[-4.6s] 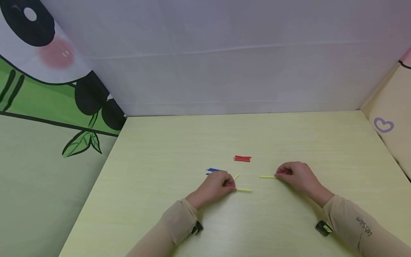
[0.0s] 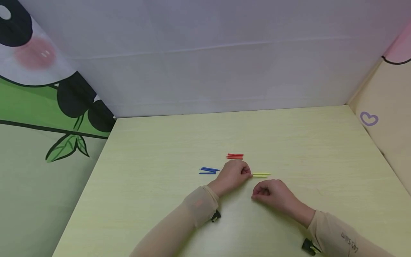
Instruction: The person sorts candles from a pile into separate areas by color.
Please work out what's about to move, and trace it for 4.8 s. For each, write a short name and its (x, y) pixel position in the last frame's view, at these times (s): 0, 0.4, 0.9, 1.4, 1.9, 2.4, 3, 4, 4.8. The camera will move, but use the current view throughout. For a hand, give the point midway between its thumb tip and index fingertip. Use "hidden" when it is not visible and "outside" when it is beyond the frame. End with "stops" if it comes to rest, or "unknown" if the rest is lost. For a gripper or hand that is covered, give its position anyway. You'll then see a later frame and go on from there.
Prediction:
yellow candle: (259, 176) (260, 176) (258, 185) (258, 184) (258, 180) (257, 180) (256, 181) (256, 181) hidden
left hand: (245, 175) (246, 175) (243, 184) (242, 182) (243, 179) (240, 180) (235, 183) (229, 189) (224, 193)
right hand: (247, 196) (246, 197) (241, 208) (240, 208) (241, 203) (240, 203) (239, 202) (234, 198) (231, 192)

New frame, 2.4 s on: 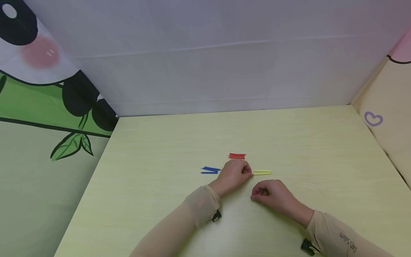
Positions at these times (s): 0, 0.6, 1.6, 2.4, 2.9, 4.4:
left hand: (245, 174) (241, 177) (234, 183) (231, 187) (230, 190) (223, 197)
right hand: (246, 196) (245, 195) (241, 191) (237, 186) (235, 183) (226, 175)

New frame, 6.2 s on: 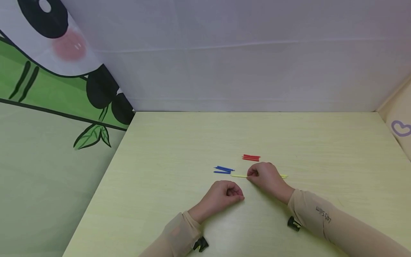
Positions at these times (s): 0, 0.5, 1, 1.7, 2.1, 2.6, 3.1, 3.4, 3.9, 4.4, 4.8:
yellow candle: (240, 176) (240, 177) (242, 177) (245, 178) (248, 180) (251, 182) (255, 184) (258, 185) (262, 186) (265, 186) (268, 185)
left hand: (237, 197) (237, 197) (237, 196) (237, 195) (237, 194) (238, 193) (239, 190) (239, 188) stops
right hand: (242, 177) (243, 179) (244, 178) (248, 181) (250, 182) (254, 184) (259, 187) (261, 188) (265, 189) (268, 189) (270, 187)

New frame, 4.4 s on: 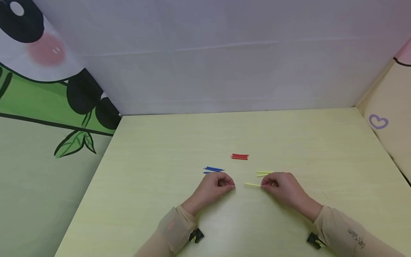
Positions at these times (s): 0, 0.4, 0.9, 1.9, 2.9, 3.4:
yellow candle: (253, 184) (256, 183) (258, 182) (265, 179) stops
right hand: (256, 186) (258, 185) (261, 183) (268, 181) (269, 178) (270, 177)

